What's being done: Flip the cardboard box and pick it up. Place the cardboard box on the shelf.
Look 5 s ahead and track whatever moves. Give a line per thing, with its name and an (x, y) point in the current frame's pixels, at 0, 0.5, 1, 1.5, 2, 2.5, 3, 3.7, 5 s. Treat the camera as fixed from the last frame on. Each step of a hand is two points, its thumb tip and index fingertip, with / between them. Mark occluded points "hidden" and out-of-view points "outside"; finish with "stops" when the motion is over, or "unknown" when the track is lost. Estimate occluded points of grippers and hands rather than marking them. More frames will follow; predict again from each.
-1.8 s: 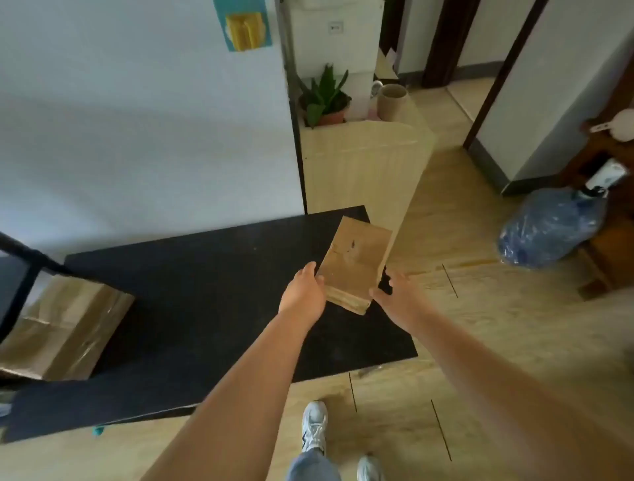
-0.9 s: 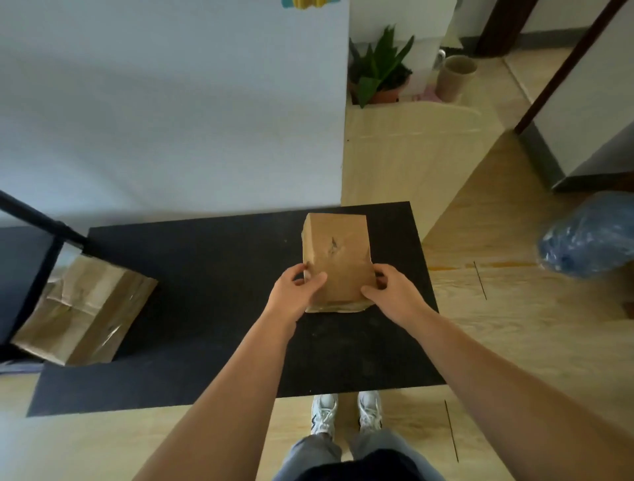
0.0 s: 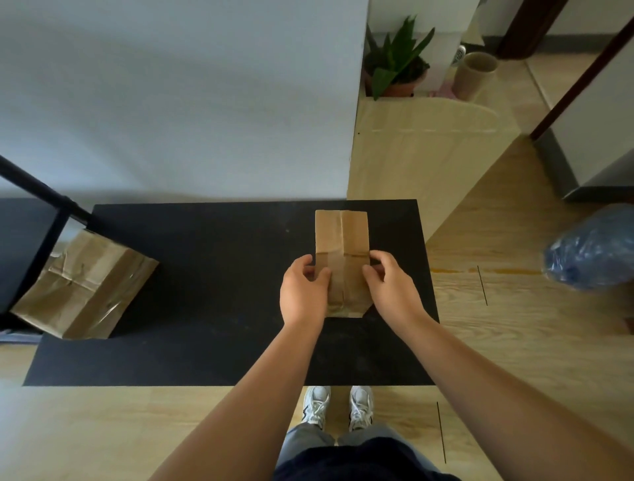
brown cardboard box with shipping label: (343, 263) (334, 260) (356, 270) (357, 267) (352, 231) (363, 212) (367, 223) (386, 227) outside
left hand: (324, 265)/(306, 251) (327, 271)/(328, 256) (328, 287)/(309, 267) (341, 288)/(329, 279) (332, 244)/(307, 234) (328, 238)/(310, 216) (326, 225)/(326, 230) (341, 238)/(330, 217) outside
right hand: (366, 264)/(372, 248) (370, 270)/(371, 257) (387, 278)/(391, 276) (378, 277)/(386, 273) (377, 253)/(383, 229) (405, 243)/(405, 215) (409, 233)/(404, 233) (430, 247)/(430, 209) outside

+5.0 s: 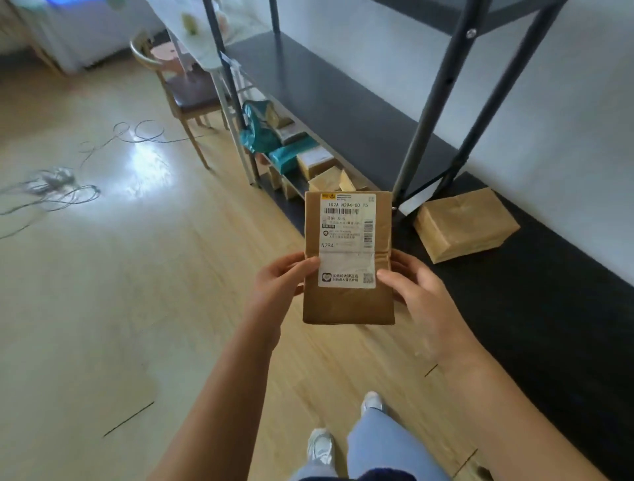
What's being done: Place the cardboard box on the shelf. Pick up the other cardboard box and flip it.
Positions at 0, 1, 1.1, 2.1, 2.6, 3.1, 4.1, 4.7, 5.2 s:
brown cardboard box with shipping label: (348, 258) (182, 92) (169, 82) (198, 13) (213, 2) outside outside hidden hidden
left hand: (315, 262)/(321, 258) (177, 119)/(179, 128) (166, 108)/(169, 116) (201, 35)/(205, 41) (221, 22)/(229, 28) (231, 19)/(237, 25) (251, 87)/(270, 84) (309, 176)/(333, 181) (431, 213)/(456, 209)
right hand: (378, 267)/(382, 249) (210, 104)/(219, 106) (197, 95)/(208, 98) (222, 35)/(233, 44) (228, 26)/(242, 34) (237, 23)/(255, 32) (255, 105)/(270, 112) (299, 205)/(317, 217) (419, 258)/(436, 271)

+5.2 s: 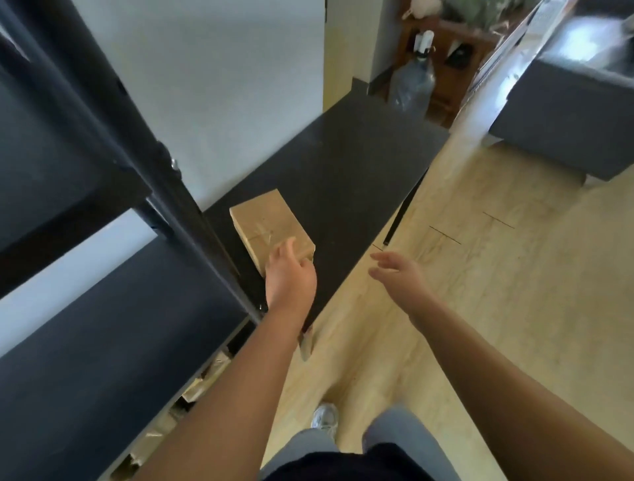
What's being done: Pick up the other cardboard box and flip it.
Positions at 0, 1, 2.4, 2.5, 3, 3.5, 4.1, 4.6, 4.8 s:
brown cardboard box with shipping label: (269, 231) (283, 234) (277, 189) (277, 191) (298, 208) (301, 221) (303, 216) (311, 209) (308, 209)
left hand: (303, 258)/(291, 235) (269, 252)/(261, 252) (288, 191)/(263, 199) (286, 194)/(271, 201) (280, 201)/(271, 202) (300, 234)/(270, 241) (290, 221)/(261, 222) (307, 219)/(281, 238) (302, 219)/(277, 229)
right hand: (371, 266)/(371, 251) (313, 227)/(306, 216) (305, 185)/(293, 174) (303, 181)/(295, 179) (306, 175)/(308, 184) (306, 188)/(294, 177) (322, 204)/(304, 175) (327, 193)/(314, 164) (323, 194)/(299, 172)

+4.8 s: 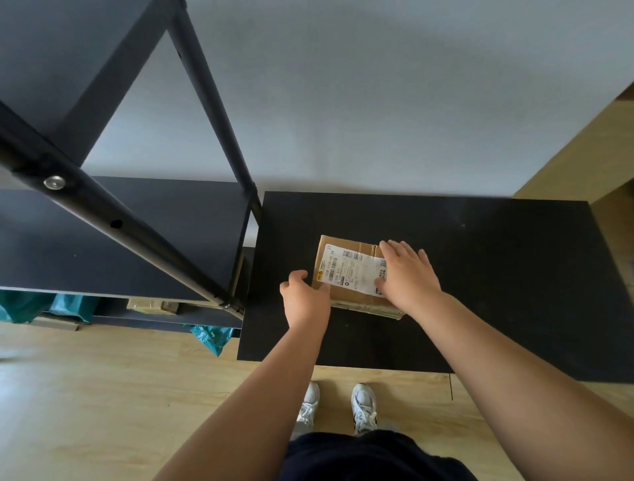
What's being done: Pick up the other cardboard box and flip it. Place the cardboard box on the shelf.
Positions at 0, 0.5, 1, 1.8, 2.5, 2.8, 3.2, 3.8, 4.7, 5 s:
brown cardboard box with shipping label: (357, 277) (358, 298) (351, 280) (369, 213) (356, 245) (310, 286) (108, 419) outside outside outside
left hand: (325, 283)/(302, 267) (342, 295)/(327, 294) (338, 281)/(331, 272) (343, 223)/(320, 190) (341, 261)/(304, 224) (295, 306)/(257, 271) (77, 456)/(47, 407) outside outside outside
right hand: (376, 281)/(382, 239) (367, 291)/(392, 274) (364, 280)/(380, 274) (393, 222)/(409, 196) (376, 251)/(390, 227) (334, 289)/(346, 259) (142, 412)/(159, 373) outside outside outside

